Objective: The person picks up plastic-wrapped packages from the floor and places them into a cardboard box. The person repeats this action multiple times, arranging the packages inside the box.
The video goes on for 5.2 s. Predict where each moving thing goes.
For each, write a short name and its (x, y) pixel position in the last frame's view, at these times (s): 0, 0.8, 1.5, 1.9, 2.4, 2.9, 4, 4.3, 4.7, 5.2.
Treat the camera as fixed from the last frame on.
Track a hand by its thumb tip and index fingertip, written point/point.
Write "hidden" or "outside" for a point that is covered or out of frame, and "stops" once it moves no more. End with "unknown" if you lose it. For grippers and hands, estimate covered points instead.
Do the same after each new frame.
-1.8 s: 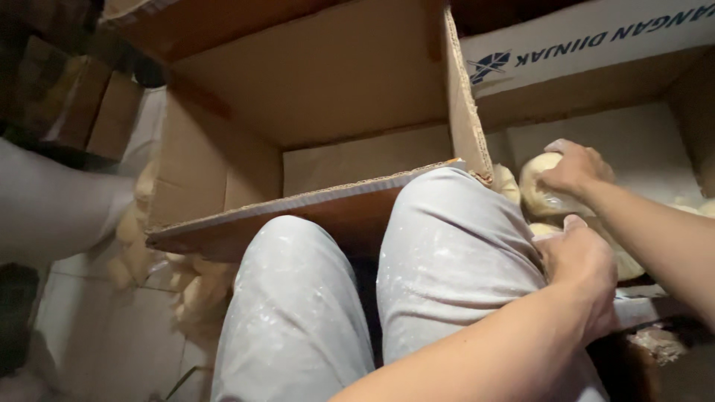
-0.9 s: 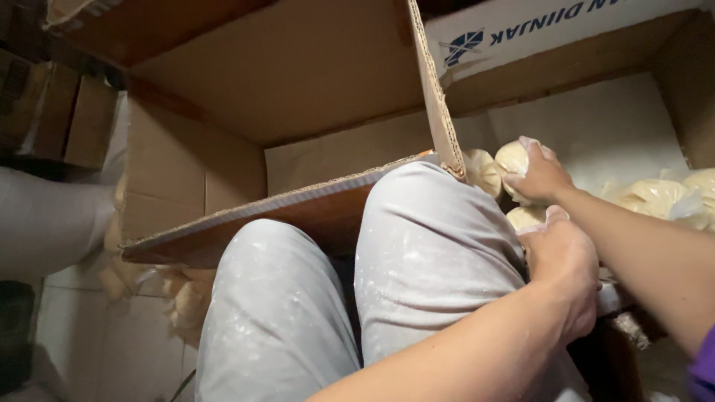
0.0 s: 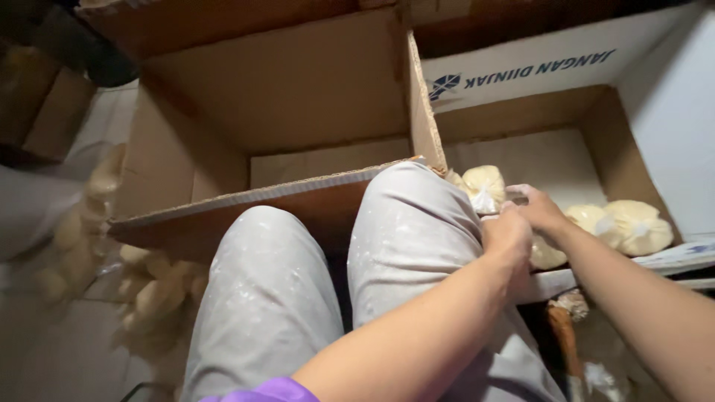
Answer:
left hand: (512, 201)/(523, 221) (541, 221)/(554, 228) (563, 222)/(562, 225) (549, 204)/(553, 206) (498, 183)/(510, 185) (407, 185)/(421, 183) (244, 208)/(262, 202) (226, 212)/(245, 206) (204, 220)/(223, 211) (155, 246)/(174, 237)
right hand: (506, 207)/(507, 192) (587, 236)/(585, 220) (596, 267)/(593, 249) (580, 250)/(578, 231) (556, 218)/(552, 196) (494, 200)/(491, 175) (318, 196)/(326, 172) (304, 199)/(310, 176) (282, 202)/(287, 182) (225, 222)/(231, 204)

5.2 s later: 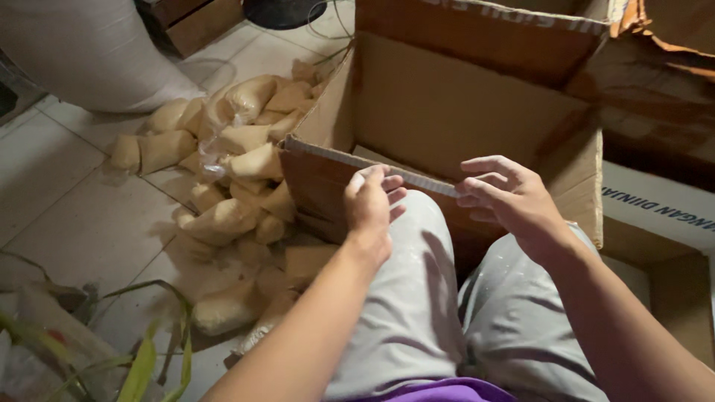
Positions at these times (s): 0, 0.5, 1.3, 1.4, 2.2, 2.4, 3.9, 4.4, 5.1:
plastic bag of pale yellow granules: (268, 320) (268, 320) (268, 320) (268, 320) hidden hidden hidden hidden (280, 330)
left hand: (377, 169)/(387, 170) (302, 189)/(309, 187) (255, 242)/(258, 240) (255, 248)/(258, 246) (290, 282)/(293, 284) (301, 285)/(299, 287) (309, 294)/(302, 292) (303, 304)/(295, 302) (288, 338)/(280, 338)
right hand: (471, 181)/(464, 170) (398, 181)/(389, 171) (316, 220)/(311, 212) (312, 219)/(307, 213) (301, 221)/(299, 216) (304, 221)/(300, 215) (313, 218)/(309, 213) (297, 223)/(294, 218) (307, 223)/(306, 219)

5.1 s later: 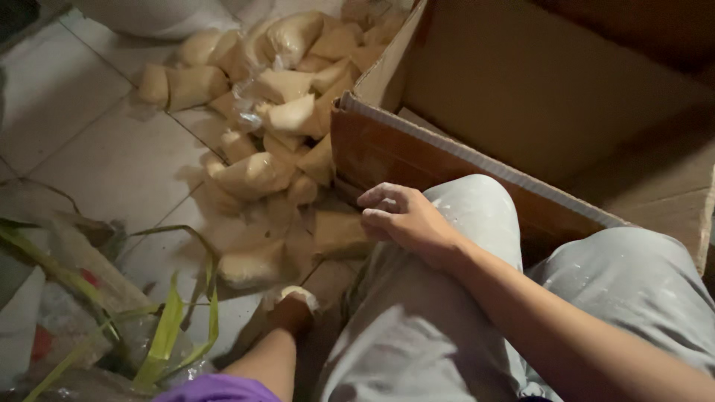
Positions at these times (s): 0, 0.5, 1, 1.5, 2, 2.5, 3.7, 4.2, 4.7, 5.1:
plastic bag of pale yellow granules: (296, 300) (297, 307) (325, 259) hidden hidden outside outside outside outside outside
left hand: (305, 309)/(296, 308) (294, 308)/(284, 308) (304, 238)/(289, 236) (394, 108)/(407, 132) outside/(712, 264) outside outside outside outside outside
right hand: (364, 212)/(359, 205) (377, 214)/(371, 206) (380, 212)/(374, 205) (425, 195)/(398, 212) (562, 173)/(512, 209) outside/(629, 222) outside outside outside outside

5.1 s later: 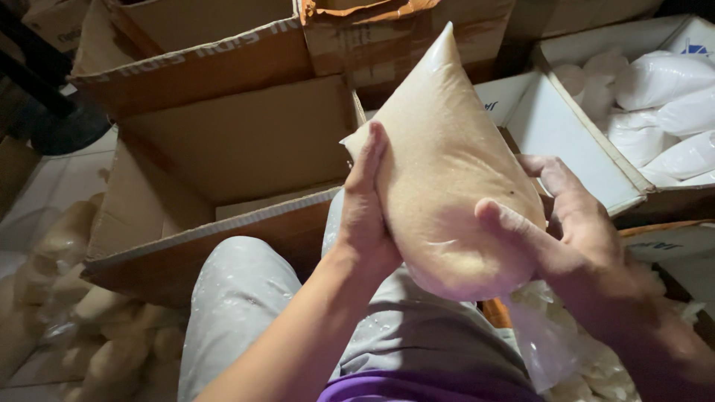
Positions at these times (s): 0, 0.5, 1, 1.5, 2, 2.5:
plastic bag of pale yellow granules: (449, 184) (413, 196) (468, 186) (522, 171) (497, 157) (470, 182)
left hand: (372, 122)/(429, 123) (324, 140)/(392, 133) (412, 147)/(429, 151) (436, 155)/(401, 140) (398, 160)/(376, 130) (393, 162)/(395, 141)
right hand: (487, 208)/(494, 173) (506, 162)/(445, 188) (518, 232)/(490, 226) (566, 194)/(548, 184) (515, 162)/(514, 151) (469, 176)/(486, 164)

